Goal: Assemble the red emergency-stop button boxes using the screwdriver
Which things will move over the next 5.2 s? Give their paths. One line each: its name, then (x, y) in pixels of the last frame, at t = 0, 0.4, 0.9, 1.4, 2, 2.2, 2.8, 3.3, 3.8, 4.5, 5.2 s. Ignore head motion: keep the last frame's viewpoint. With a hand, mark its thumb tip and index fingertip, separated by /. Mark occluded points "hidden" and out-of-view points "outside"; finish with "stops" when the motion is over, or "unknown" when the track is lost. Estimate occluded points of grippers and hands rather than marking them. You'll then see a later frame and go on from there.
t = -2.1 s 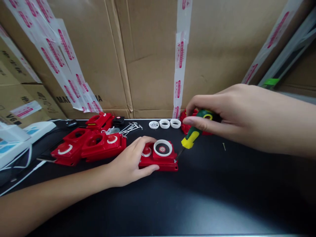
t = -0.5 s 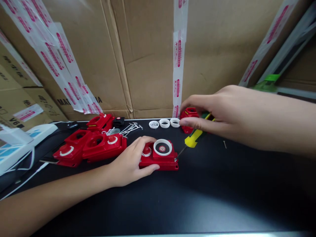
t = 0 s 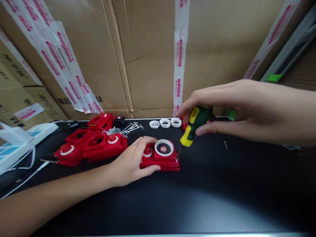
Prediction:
green and yellow screwdriver: (201, 148) (205, 157) (210, 167) (196, 166) (197, 161) (202, 162) (211, 149) (200, 149) (201, 145) (175, 114) (198, 123)
red button box with white ring: (160, 158) (160, 158) (159, 155) (155, 149) (154, 148) (155, 149) (154, 150) (156, 158) (160, 164) (160, 162) (161, 155)
left hand: (159, 166)/(158, 143) (158, 166)/(157, 143) (157, 163)/(156, 142) (154, 156)/(151, 138) (154, 157)/(150, 138) (154, 157)/(151, 138) (153, 158)/(150, 139) (152, 167)/(155, 146) (156, 177)/(159, 150) (155, 173)/(159, 147) (143, 160)/(160, 141)

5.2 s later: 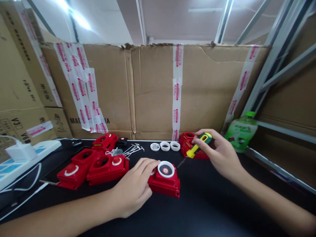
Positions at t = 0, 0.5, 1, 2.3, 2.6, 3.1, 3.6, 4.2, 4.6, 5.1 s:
green and yellow screwdriver: (195, 149) (196, 152) (195, 152) (180, 148) stops
left hand: (145, 185)/(162, 165) (156, 185)/(163, 166) (158, 183)/(163, 165) (156, 180)/(162, 163) stops
right hand: (193, 138)/(195, 136) (198, 141)/(201, 139) (195, 143)/(199, 141) (175, 141)/(180, 139) (174, 138)/(183, 135) (175, 140)/(186, 137) (175, 139)/(186, 136) (175, 139)/(186, 136) (175, 138)/(185, 135) (176, 141)/(183, 139)

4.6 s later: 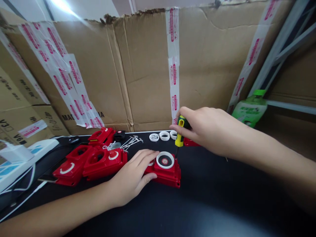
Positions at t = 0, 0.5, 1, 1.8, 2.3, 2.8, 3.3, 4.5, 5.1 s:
green and yellow screwdriver: (180, 138) (180, 137) (177, 137) (173, 135) (177, 136) (174, 133) (174, 135) (181, 137) (180, 138)
left hand: (155, 172)/(161, 154) (154, 172)/(160, 155) (155, 172)/(161, 155) (158, 180)/(159, 157) (161, 183)/(160, 158) (160, 181)/(160, 158) (158, 180)/(160, 157) stops
right hand: (172, 126)/(184, 123) (173, 130)/(181, 127) (169, 130)/(174, 132) (165, 129)/(168, 125) (178, 131)/(171, 124) (169, 124)/(183, 127) (169, 120)/(186, 122) (184, 131)/(172, 128) (173, 125)/(170, 115)

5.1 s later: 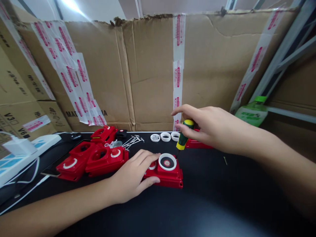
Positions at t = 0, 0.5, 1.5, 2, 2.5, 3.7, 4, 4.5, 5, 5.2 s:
left hand: (158, 177)/(162, 157) (159, 177)/(163, 158) (159, 177)/(162, 158) (158, 176)/(162, 158) (158, 177)/(162, 158) (158, 177)/(162, 157) (158, 177)/(162, 158) (158, 177)/(162, 158) (157, 176)/(165, 161) (157, 177)/(167, 163)
right hand: (177, 126)/(174, 117) (180, 128)/(171, 104) (173, 125)/(176, 121) (175, 133)/(169, 118) (180, 138)/(169, 118) (186, 138)/(168, 125) (171, 128)/(174, 117) (176, 132)/(174, 124) (174, 128)/(182, 122) (177, 131)/(179, 128)

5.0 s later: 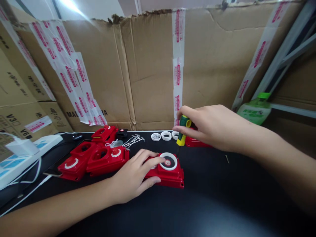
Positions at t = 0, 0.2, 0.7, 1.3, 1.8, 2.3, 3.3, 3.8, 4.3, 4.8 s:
green and yellow screwdriver: (182, 135) (183, 135) (181, 138) (182, 137) (181, 138) (182, 137) (184, 138) (179, 136) (187, 130) (179, 149)
right hand: (174, 127)/(182, 121) (177, 129)/(180, 126) (174, 129)/(177, 129) (174, 132)/(178, 129) (177, 127)/(175, 126) (186, 126)/(173, 122) (171, 127)/(173, 112) (168, 140)/(166, 130) (167, 121)/(180, 126) (177, 158)/(182, 155)

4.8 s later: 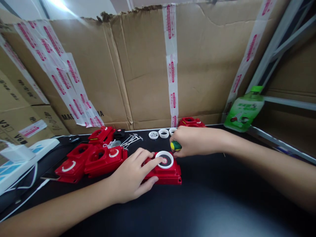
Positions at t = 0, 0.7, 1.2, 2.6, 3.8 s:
green and yellow screwdriver: (176, 146) (176, 146) (155, 126) (182, 128) (181, 138)
red button box with white ring: (162, 169) (161, 171) (161, 173) (151, 158) (162, 174)
left hand: (154, 175)/(163, 161) (156, 177)/(158, 151) (157, 180)/(158, 156) (148, 164)/(151, 145) (160, 184)/(159, 158)
right hand: (174, 154)/(179, 152) (177, 156)/(178, 150) (156, 134)/(156, 130) (172, 140)/(175, 139) (177, 139)/(182, 139)

